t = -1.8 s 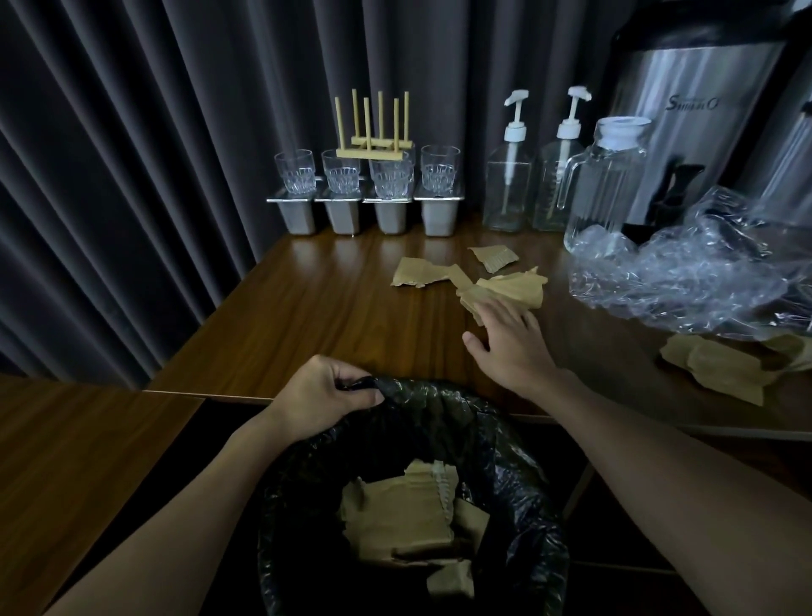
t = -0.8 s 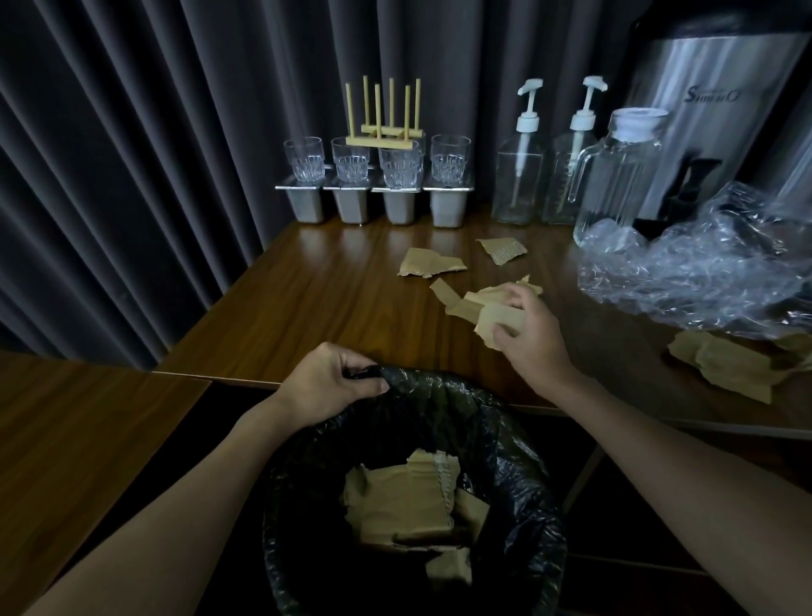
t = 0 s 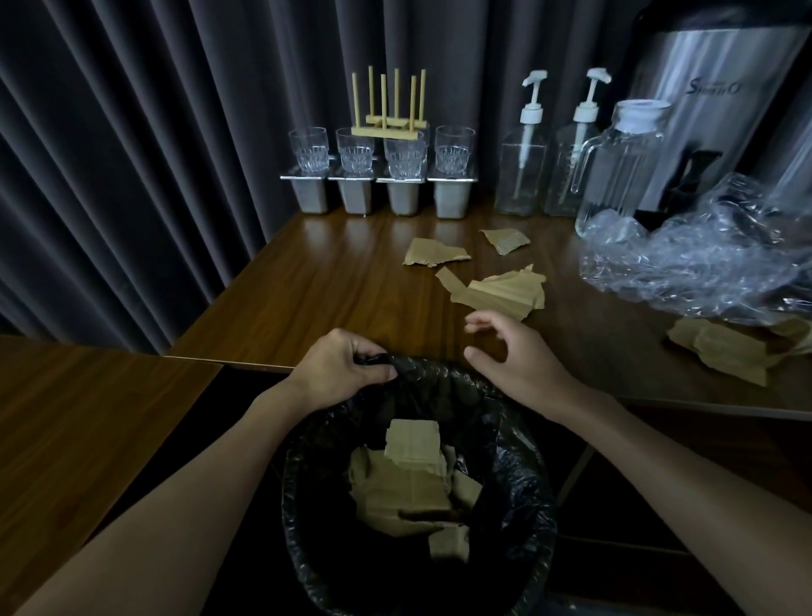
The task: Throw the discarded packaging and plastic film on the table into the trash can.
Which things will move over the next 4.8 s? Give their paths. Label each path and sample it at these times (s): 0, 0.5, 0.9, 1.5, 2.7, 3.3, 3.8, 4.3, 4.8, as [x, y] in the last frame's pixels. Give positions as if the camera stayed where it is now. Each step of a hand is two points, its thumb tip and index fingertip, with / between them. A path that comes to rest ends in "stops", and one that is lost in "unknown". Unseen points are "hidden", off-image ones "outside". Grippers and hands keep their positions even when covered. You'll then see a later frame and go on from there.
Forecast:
large cardboard scrap with tab: [501, 293] [487, 311] [486, 312] [493, 310] [412, 470] stops
wide torn cardboard scrap: [434, 253] [434, 253] [434, 253] [434, 253] [434, 253] [426, 263] [430, 293] [440, 308] [468, 309]
right hand: [465, 348]/[463, 316] [496, 329]/[502, 310] [491, 332]/[506, 323] [530, 304]/[539, 278] [446, 315]/[451, 288] [428, 280]/[432, 261] [434, 298]/[438, 284] [444, 320]/[463, 274] [494, 296]/[486, 283]

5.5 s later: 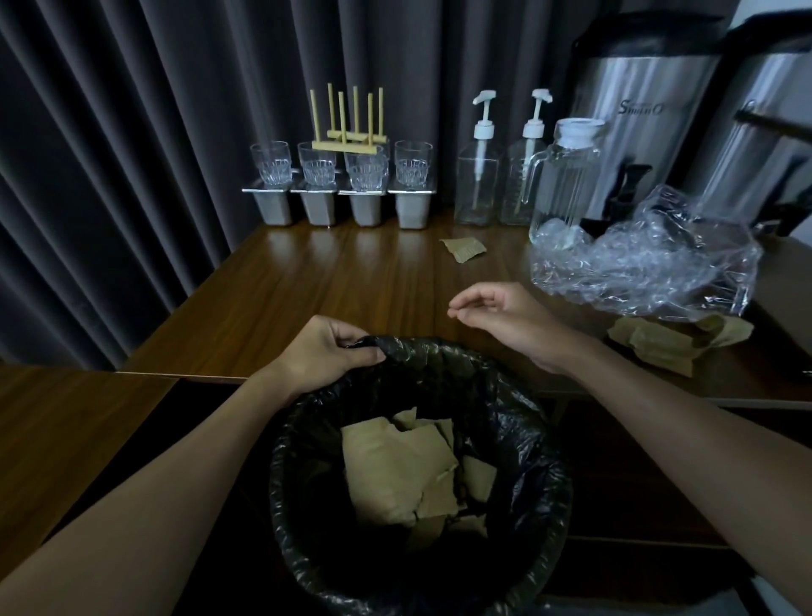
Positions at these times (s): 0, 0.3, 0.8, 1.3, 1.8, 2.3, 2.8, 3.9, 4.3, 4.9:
black-lined trash can: [420, 476] [427, 483] [404, 466] [405, 472] [426, 481] [426, 484] [415, 488] [534, 489] [527, 494] [526, 498]
small corrugated cardboard scrap: [464, 249] [464, 249] [467, 246] [440, 271] [434, 316] [444, 328] [481, 316] [513, 468] stops
crumpled brown packaging with tape: [666, 343] [666, 343] [666, 343] [666, 343] [666, 343] [666, 343] [666, 343] [599, 347] [608, 350] [595, 358]
left hand: [380, 355]/[384, 355] [388, 362]/[390, 365] [388, 360]/[386, 367] [389, 363]/[386, 369] [390, 369]/[390, 372] [391, 371]/[391, 375] [389, 373]/[399, 366] [487, 362]/[493, 366] [488, 370]/[494, 373] [487, 372]/[494, 377]
right hand: [457, 315]/[448, 306] [470, 321]/[477, 293] [454, 275]/[461, 249] [452, 287]/[446, 265] [459, 321]/[451, 312] [445, 337]/[456, 315] [495, 315]/[496, 295] [614, 358]/[604, 346] [598, 370]/[615, 330] [606, 364]/[611, 369]

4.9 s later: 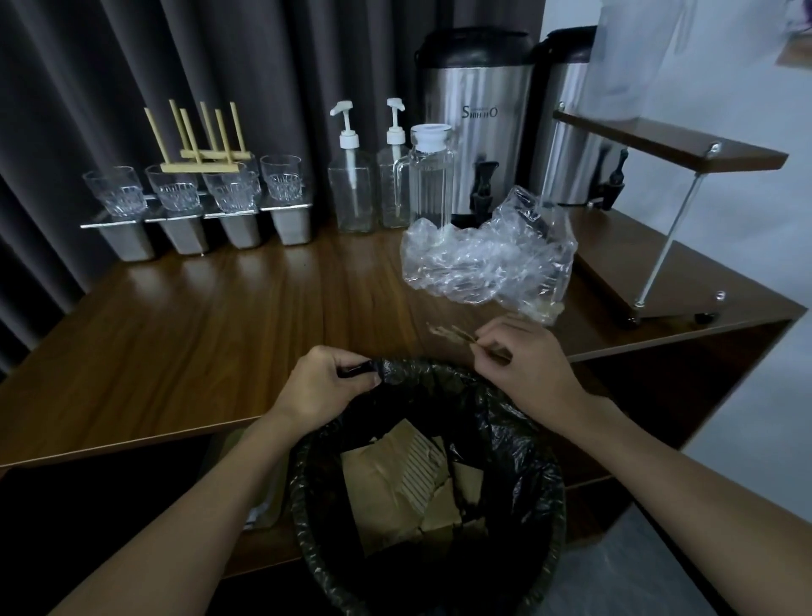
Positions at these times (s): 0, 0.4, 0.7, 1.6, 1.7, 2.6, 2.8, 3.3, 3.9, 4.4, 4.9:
black-lined trash can: [428, 490] [427, 494] [428, 493] [430, 477] [432, 476] [416, 507] [420, 503] [420, 490] [423, 495] stops
crumpled brown packaging with tape: [476, 342] [472, 380] [437, 445] [437, 445] [437, 445] hidden hidden hidden hidden hidden hidden
crumpled clear plastic film: [490, 259] [490, 259] [490, 259] [436, 298] [432, 297] [431, 389] [412, 401] [433, 445] [419, 451] [397, 473] [390, 472]
left hand: [376, 377]/[382, 381] [374, 375]/[381, 377] [373, 373]/[381, 377] [373, 374]/[380, 378] [374, 373]/[381, 376] [363, 376]/[363, 378] [358, 377]/[355, 384] [368, 368]/[373, 360] [365, 367]/[374, 364] stops
right hand: [476, 347]/[480, 351] [416, 439]/[425, 442] [437, 364]/[439, 349] [446, 338]/[456, 282] [457, 322]/[459, 279] [422, 475]/[410, 416] [420, 345]/[425, 296] [395, 435]/[375, 401] [392, 430]/[371, 381] [391, 490]/[378, 417] [391, 520]/[373, 437]

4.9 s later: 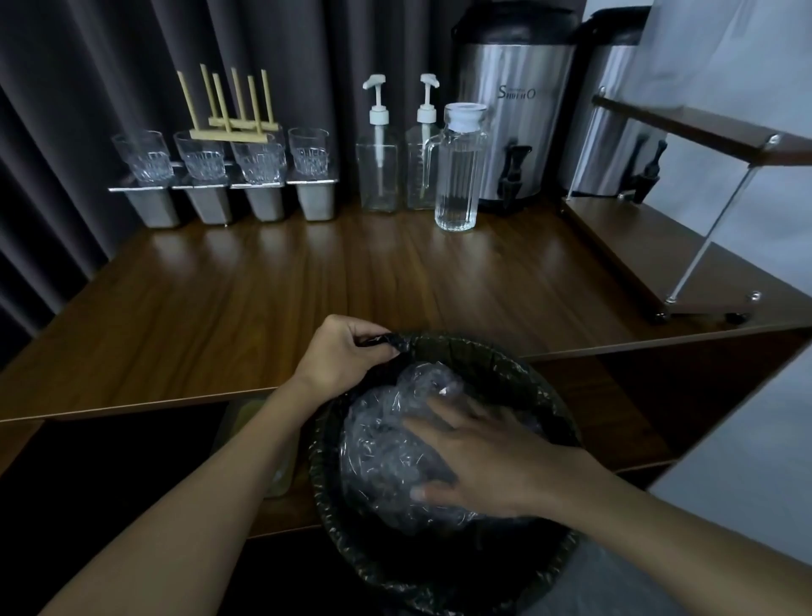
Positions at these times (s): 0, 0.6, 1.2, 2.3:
black-lined trash can: [445, 476] [448, 473] [397, 490] outside
crumpled clear plastic film: [419, 447] [420, 459] [382, 491] [382, 491]
left hand: [393, 349]/[399, 345] [392, 354]/[398, 347] [296, 398]/[300, 391] outside
right hand: [416, 493]/[399, 413] [420, 495]/[391, 414] [443, 420]/[428, 386] [345, 577]/[335, 561]

